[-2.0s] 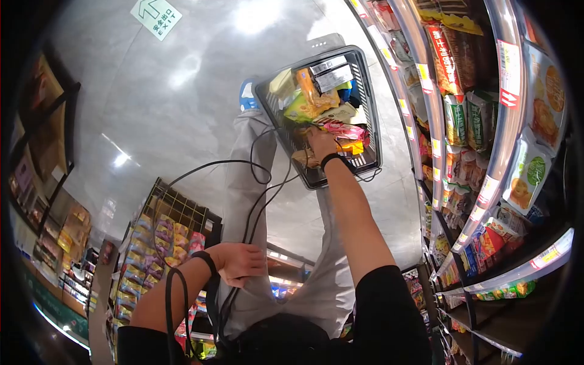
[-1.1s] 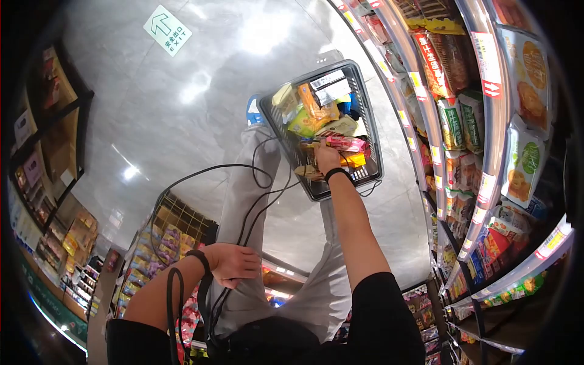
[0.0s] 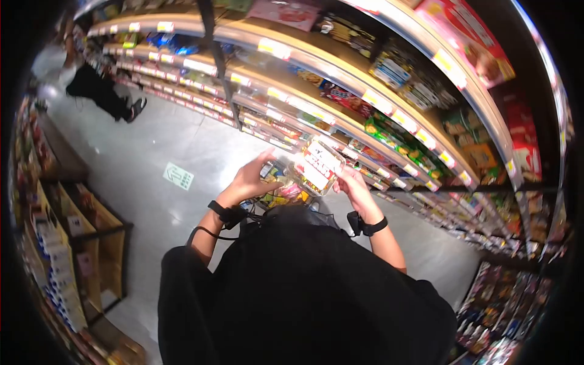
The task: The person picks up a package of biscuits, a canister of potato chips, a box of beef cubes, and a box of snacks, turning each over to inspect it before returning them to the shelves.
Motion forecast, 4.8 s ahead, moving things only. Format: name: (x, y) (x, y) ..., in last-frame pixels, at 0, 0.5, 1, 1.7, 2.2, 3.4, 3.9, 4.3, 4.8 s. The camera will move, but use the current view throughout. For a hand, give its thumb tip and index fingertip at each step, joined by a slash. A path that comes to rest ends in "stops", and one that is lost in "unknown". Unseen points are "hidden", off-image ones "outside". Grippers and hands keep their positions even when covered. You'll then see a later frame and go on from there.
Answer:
clear plastic box of gold-wrapped beef cubes: (317, 165) (352, 180) (357, 146) (358, 126) (376, 172) (354, 180) (360, 177) (363, 174) (399, 173)
left hand: (280, 186)/(273, 153) (344, 185)/(361, 144) (344, 132)/(339, 116) (339, 141)/(339, 125) (350, 174)/(354, 146) (328, 189)/(320, 145) (333, 186)/(326, 143) (338, 185)/(327, 142) (365, 184)/(383, 183)
right hand: (336, 169)/(330, 174) (384, 165)/(353, 163) (395, 165)/(359, 185) (367, 162)/(369, 139) (407, 133)/(384, 141) (457, 311)/(494, 330) (459, 311)/(499, 322) (435, 182)/(451, 153) (440, 176)/(416, 158)

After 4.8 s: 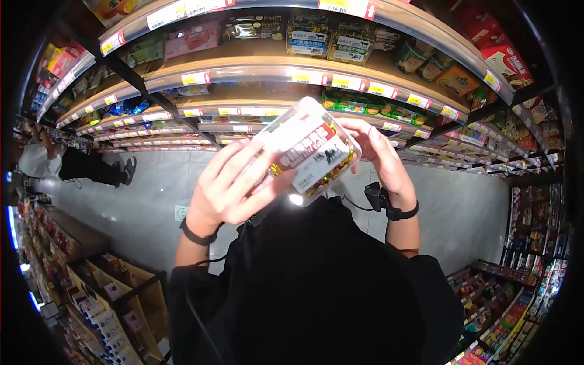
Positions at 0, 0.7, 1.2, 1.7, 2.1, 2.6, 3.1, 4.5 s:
clear plastic box of gold-wrapped beef cubes: (308, 151) (388, 100) (398, 61) (391, 57) (389, 58) (388, 55) (389, 52) hidden
left hand: (272, 178)/(284, 171) (297, 150)/(314, 142) (265, 171)/(275, 153) (270, 173)/(277, 157) (273, 175)/(281, 160) (273, 178)/(280, 164) (269, 180)/(275, 167) (270, 238)/(255, 237)
right hand: (369, 131)/(337, 122) (401, 115)/(409, 84) (408, 69)/(419, 51) (407, 65)/(415, 58) (406, 65)/(410, 63) (398, 58)/(409, 61) (386, 60)/(390, 63) (312, 221)/(317, 210)

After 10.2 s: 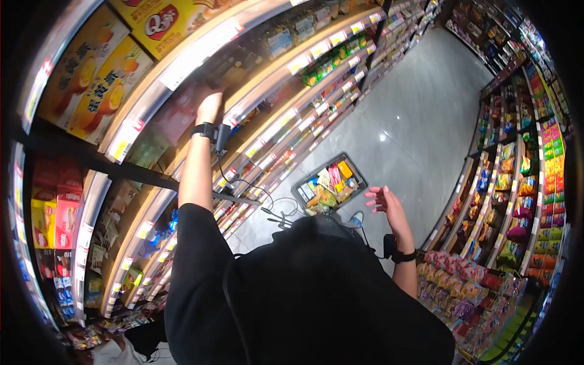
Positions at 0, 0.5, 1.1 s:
left hand: (221, 80)/(209, 80) (292, 160)/(292, 152) (317, 210)/(313, 201)
right hand: (386, 186)/(370, 190) (368, 228)/(374, 223) (363, 247)/(374, 235)

